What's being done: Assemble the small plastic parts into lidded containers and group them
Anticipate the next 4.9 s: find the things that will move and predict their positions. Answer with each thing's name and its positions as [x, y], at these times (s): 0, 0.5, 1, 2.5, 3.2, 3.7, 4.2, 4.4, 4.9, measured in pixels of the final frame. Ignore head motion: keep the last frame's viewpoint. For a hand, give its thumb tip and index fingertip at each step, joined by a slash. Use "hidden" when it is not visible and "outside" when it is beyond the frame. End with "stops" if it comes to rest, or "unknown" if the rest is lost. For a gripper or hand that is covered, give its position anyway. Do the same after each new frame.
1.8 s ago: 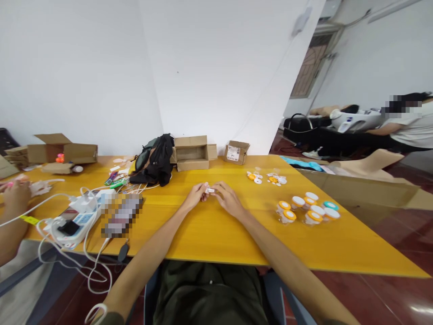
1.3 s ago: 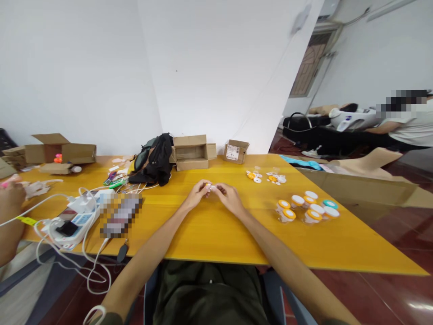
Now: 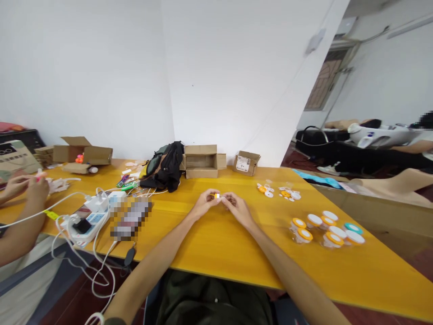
small clear container with orange and white lid: [216, 196] [220, 198] [219, 196] [219, 200] [224, 201] [272, 211] [286, 219] stops
left hand: [222, 199]/[220, 195] [220, 195]/[218, 199] [222, 198]/[220, 198] [225, 206]/[221, 197] [228, 207]/[223, 204] [269, 218]/[265, 217] [251, 208]/[252, 199] [267, 200]/[268, 188] [276, 193]/[277, 192]
right hand: [221, 198]/[220, 199] [221, 199]/[220, 197] [221, 199]/[221, 197] [223, 197]/[223, 208] [230, 217]/[227, 202] [278, 203]/[278, 192] unknown

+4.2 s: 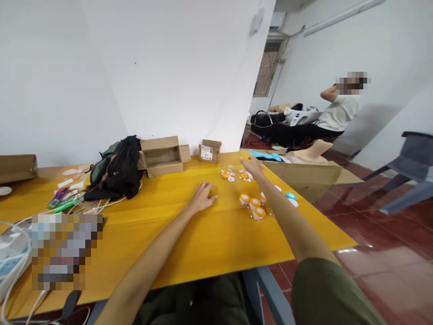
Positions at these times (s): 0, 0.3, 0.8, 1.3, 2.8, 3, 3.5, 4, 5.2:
bunch of small white, orange and clear plastic parts: [246, 176] [246, 176] [245, 176] [242, 176] [186, 189] [185, 189] [187, 190] [192, 190] [192, 190]
bunch of small white gears and plastic parts: [228, 175] [228, 175] [229, 176] [220, 178] [166, 195] [167, 197] [169, 204] [168, 205] [169, 209]
left hand: [218, 197]/[218, 188] [230, 186]/[230, 174] [237, 178]/[238, 176] [223, 178]/[226, 178] [171, 197]/[177, 193] [170, 200]/[175, 196] [173, 207]/[176, 199] stops

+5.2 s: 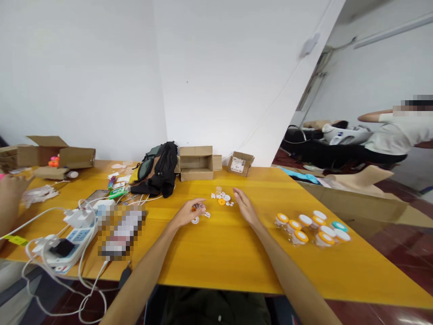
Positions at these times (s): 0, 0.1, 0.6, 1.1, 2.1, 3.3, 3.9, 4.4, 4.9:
small clear container with orange and white lid: [281, 220] [281, 220] [281, 220] [281, 220] hidden [254, 207] [241, 197] [254, 194] [257, 194]
small clear container with orange and white lid: [293, 227] [293, 227] [293, 227] [293, 227] hidden [271, 206] stops
left hand: [206, 210]/[207, 202] [207, 209]/[208, 204] [205, 204]/[205, 202] [205, 202]/[204, 202] [207, 210]/[207, 208] [198, 212]/[205, 205] stops
right hand: [235, 193]/[229, 188] [235, 191]/[229, 187] [238, 233]/[233, 216] [283, 244]/[331, 225] unknown

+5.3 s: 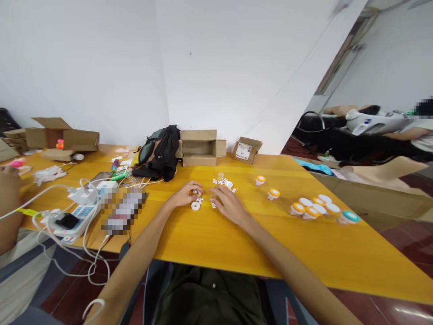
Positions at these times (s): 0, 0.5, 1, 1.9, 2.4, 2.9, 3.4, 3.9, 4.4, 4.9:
white round plastic disc: [196, 206] [196, 206] [196, 206] [196, 206] [196, 206] [205, 212] [205, 207] [203, 207] [207, 208] [203, 206]
left hand: [200, 196]/[203, 195] [195, 194]/[198, 188] [191, 202]/[194, 192] [191, 204]/[190, 194] [195, 192]/[194, 194] [202, 197]/[202, 199] [205, 203]/[203, 204] [199, 201]/[199, 198] [200, 212]/[198, 210] [198, 202]/[201, 197]
right hand: [212, 198]/[206, 194] [207, 200]/[200, 201] [206, 201]/[202, 203] [211, 211]/[204, 208] [200, 212]/[199, 207] [205, 214]/[202, 211] [210, 209]/[207, 207] [206, 211]/[202, 207] [212, 209]/[207, 213] [208, 207]/[205, 212]

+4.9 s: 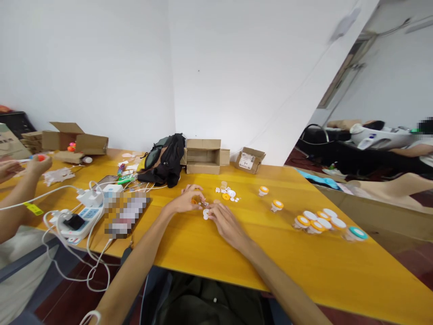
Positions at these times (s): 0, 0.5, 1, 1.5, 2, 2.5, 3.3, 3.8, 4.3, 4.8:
left hand: [201, 209]/[204, 205] [196, 202]/[200, 200] [193, 200]/[195, 200] [190, 203]/[191, 205] [191, 204]/[190, 208] [194, 209]/[192, 209] [193, 211]/[190, 209] [193, 206]/[192, 206] [196, 201]/[196, 203] [196, 193]/[198, 198]
right hand: [211, 215]/[207, 220] [209, 219]/[204, 219] [213, 217]/[209, 214] [215, 214]/[210, 211] [210, 205]/[204, 206] [205, 203]/[202, 205] [192, 211]/[196, 207] [196, 205]/[197, 203] [197, 202]/[196, 199] [199, 197]/[198, 194]

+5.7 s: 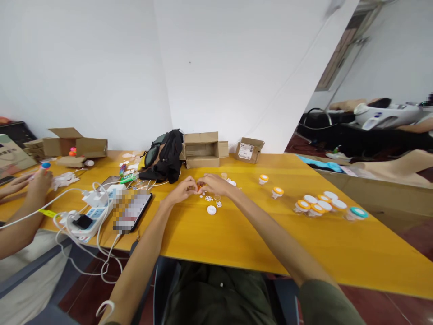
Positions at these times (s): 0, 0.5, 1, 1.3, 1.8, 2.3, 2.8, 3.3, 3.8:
left hand: [196, 192]/[196, 195] [197, 189]/[193, 191] [198, 185]/[195, 188] [197, 189]/[196, 192] [197, 200]/[199, 202] [197, 197]/[199, 198] [202, 196]/[203, 199] [203, 190]/[204, 194] [206, 186]/[204, 192]
right hand: [199, 192]/[197, 191] [196, 196]/[196, 195] [198, 187]/[196, 189] [202, 190]/[200, 192] [202, 194]/[203, 197] [204, 191]/[203, 194] [208, 191]/[205, 194] [205, 192]/[202, 193] [205, 189]/[203, 190]

